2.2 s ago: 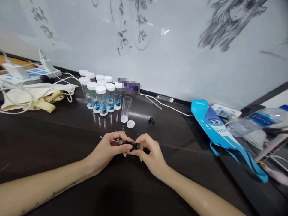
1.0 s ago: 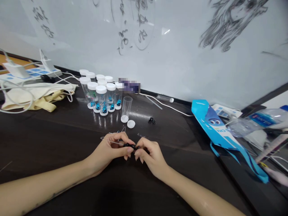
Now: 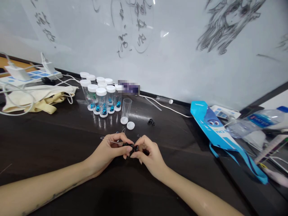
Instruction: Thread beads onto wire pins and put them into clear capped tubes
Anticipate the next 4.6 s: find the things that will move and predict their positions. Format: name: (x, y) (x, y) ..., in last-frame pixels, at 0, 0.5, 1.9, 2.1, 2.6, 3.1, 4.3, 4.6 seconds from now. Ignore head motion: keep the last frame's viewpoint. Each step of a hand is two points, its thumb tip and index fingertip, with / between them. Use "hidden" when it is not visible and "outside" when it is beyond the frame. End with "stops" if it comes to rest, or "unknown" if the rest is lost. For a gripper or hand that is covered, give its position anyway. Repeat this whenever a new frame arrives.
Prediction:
right hand: (131, 151)/(137, 151) (134, 147)/(135, 149) (133, 149)/(135, 147) (133, 148)/(135, 148) (136, 146)/(138, 158) (136, 146)/(139, 159) (138, 145)/(137, 159) (135, 147)/(135, 150)

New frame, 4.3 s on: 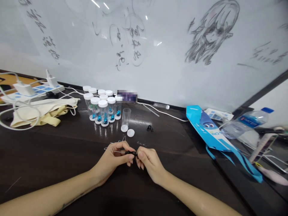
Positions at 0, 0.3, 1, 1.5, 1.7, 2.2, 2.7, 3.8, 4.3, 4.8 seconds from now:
right hand: (138, 151)/(139, 165) (136, 153)/(136, 156) (134, 154)/(136, 154) (135, 154)/(137, 159) (136, 153)/(138, 164) (136, 153)/(138, 163) (136, 155)/(139, 162) (135, 154)/(136, 153) (134, 155)/(137, 155) (135, 154)/(137, 156)

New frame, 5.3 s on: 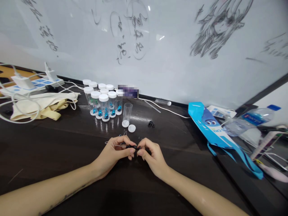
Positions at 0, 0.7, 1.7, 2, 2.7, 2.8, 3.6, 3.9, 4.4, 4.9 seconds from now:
right hand: (137, 149)/(139, 153) (139, 148)/(139, 156) (137, 147)/(137, 148) (137, 148)/(137, 146) (139, 145)/(139, 156) (137, 147)/(137, 153) (138, 147)/(138, 154) (139, 146)/(140, 158) (135, 150)/(138, 150) (138, 147)/(136, 145)

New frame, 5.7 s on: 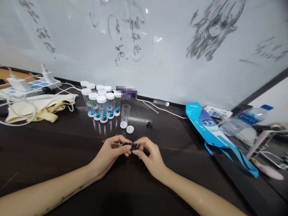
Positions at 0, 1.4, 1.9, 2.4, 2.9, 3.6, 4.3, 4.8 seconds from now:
wire pin with black beads: (132, 146) (133, 145) (132, 145) (133, 147) (134, 148) (132, 148) (131, 144) (139, 153)
left hand: (132, 147)/(131, 144) (132, 147)/(131, 143) (133, 151)/(131, 144) (136, 153)/(133, 145) (138, 156)/(134, 148) (134, 153)/(132, 147) (133, 147)/(132, 143) (142, 158)/(141, 153)
right hand: (134, 150)/(134, 147) (134, 148)/(135, 146) (135, 148)/(135, 145) (136, 149)/(137, 146) (139, 143)/(136, 154) (140, 142)/(141, 158) (149, 138)/(137, 140) (150, 132)/(140, 137)

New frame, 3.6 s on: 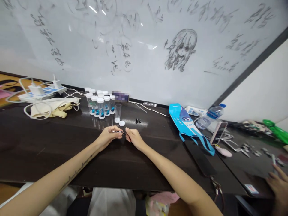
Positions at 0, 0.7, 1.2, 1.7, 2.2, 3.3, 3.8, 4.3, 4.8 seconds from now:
wire pin with black beads: (122, 132) (121, 130) (126, 135) (126, 135) (126, 135) (125, 133) stops
left hand: (123, 134)/(122, 131) (122, 131)/(122, 129) (128, 137)/(127, 135) (127, 135)/(127, 134) (127, 137)/(127, 135) (125, 133)/(124, 132) stops
right hand: (127, 128)/(128, 140) (132, 125)/(126, 127) (134, 122)/(128, 126) (131, 123)/(127, 130) (134, 124)/(130, 131) (127, 137)/(125, 132) (126, 135)/(125, 131) (127, 133)/(128, 134) (131, 131)/(127, 131)

